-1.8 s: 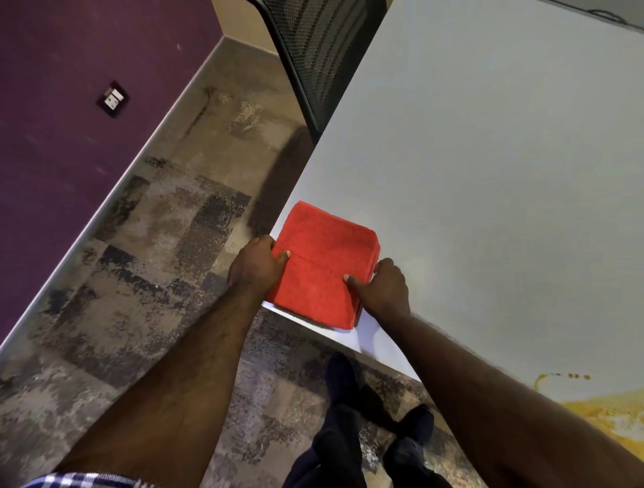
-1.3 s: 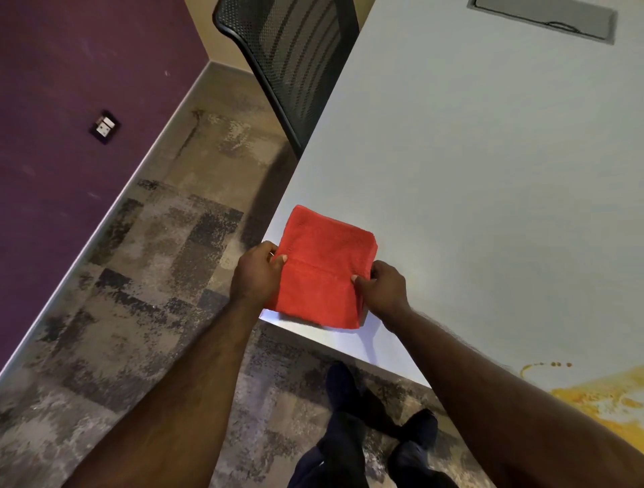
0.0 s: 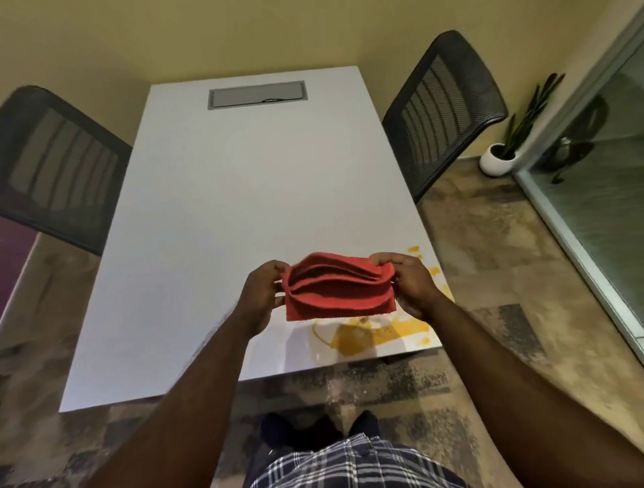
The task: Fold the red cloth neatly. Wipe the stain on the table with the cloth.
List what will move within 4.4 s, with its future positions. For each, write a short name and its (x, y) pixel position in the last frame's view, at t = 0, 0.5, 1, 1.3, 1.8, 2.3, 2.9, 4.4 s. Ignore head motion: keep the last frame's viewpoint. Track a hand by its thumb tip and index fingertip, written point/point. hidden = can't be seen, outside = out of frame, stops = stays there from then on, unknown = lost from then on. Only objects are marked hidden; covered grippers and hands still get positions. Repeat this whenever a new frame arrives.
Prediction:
red cloth: (339, 287) (364, 295) (359, 300) (359, 300) (387, 306) (400, 319) (396, 316) (383, 298)
left hand: (284, 276)/(294, 276) (343, 301)/(321, 270) (340, 293)/(335, 279) (351, 292)/(352, 279) (370, 288)/(371, 276) (388, 304)/(380, 288) (302, 303)/(298, 292) (283, 322)/(276, 305)
right hand: (380, 276)/(369, 270) (388, 292)/(402, 273) (365, 314)/(378, 277) (355, 327)/(376, 274) (398, 322)/(408, 313) (413, 335)/(428, 315) (371, 326)/(373, 297) (372, 296)/(370, 280)

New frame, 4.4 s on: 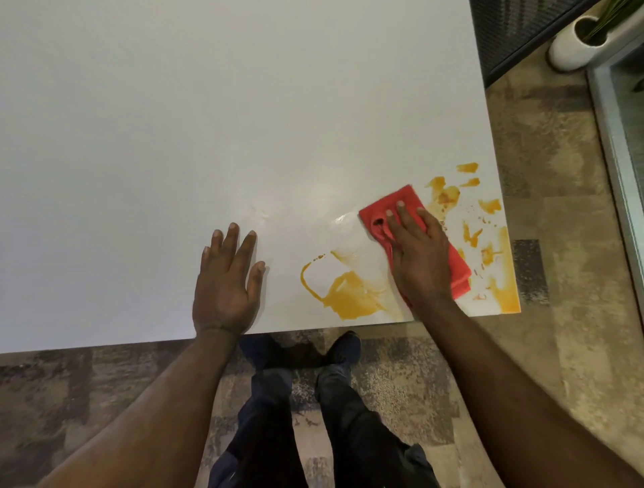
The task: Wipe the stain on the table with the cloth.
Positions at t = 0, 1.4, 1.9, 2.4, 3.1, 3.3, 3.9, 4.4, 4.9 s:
red cloth: (411, 241) (332, 272) (332, 272) (323, 281) (317, 304) (374, 293) (385, 270) (390, 210) (389, 216)
right hand: (394, 237)/(395, 212) (304, 279)/(306, 246) (293, 275)/(311, 243) (290, 271)/(304, 244) (294, 306)/(302, 277) (348, 281)/(360, 257) (364, 250)/(375, 226) (365, 194)/(376, 173) (370, 197)/(381, 177)

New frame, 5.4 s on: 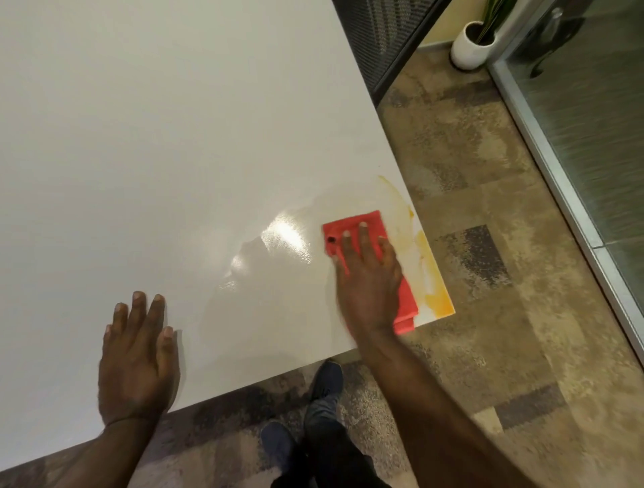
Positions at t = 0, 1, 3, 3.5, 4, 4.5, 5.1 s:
red cloth: (368, 271) (427, 270) hidden hidden (426, 310) (428, 308) (439, 315)
left hand: (165, 330)/(154, 300) (211, 326)/(197, 296) unknown
right hand: (341, 260)/(351, 234) (407, 247)/(425, 228) unknown

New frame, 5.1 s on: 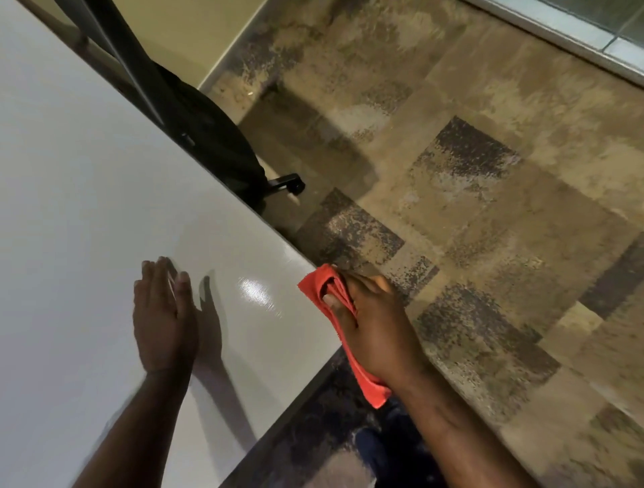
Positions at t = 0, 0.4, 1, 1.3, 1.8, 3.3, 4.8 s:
red cloth: (347, 330) (343, 319) (330, 282) (338, 301) (279, 234) (338, 324) (187, 398)
left hand: (176, 277)/(168, 261) (189, 272)/(164, 255) (198, 270)/(165, 255) (198, 268)/(164, 254) (193, 267)/(163, 254) (197, 272)/(166, 255) (117, 476)/(107, 438)
right hand: (331, 292)/(335, 272) (319, 289)/(326, 264) (286, 267)/(300, 241) (297, 262)/(309, 264) (228, 225)/(245, 185) (327, 329)/(373, 313) (165, 421)/(138, 386)

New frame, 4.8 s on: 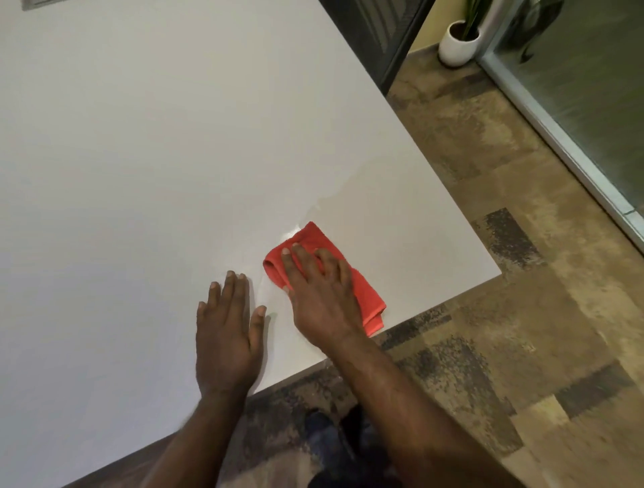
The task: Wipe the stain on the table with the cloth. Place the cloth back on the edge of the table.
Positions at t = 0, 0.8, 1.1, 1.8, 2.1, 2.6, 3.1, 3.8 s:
red cloth: (324, 279) (415, 234) (399, 235) (169, 308) (106, 354) outside outside outside
left hand: (257, 307)/(239, 280) (257, 306)/(240, 281) (251, 305)/(235, 278) (83, 327)/(143, 310) outside/(13, 389) outside outside outside
right hand: (297, 289)/(294, 249) (397, 223)/(399, 194) (377, 231)/(374, 191) (237, 331)/(260, 182) (213, 334)/(202, 315) (13, 436)/(60, 403) outside outside/(18, 417)

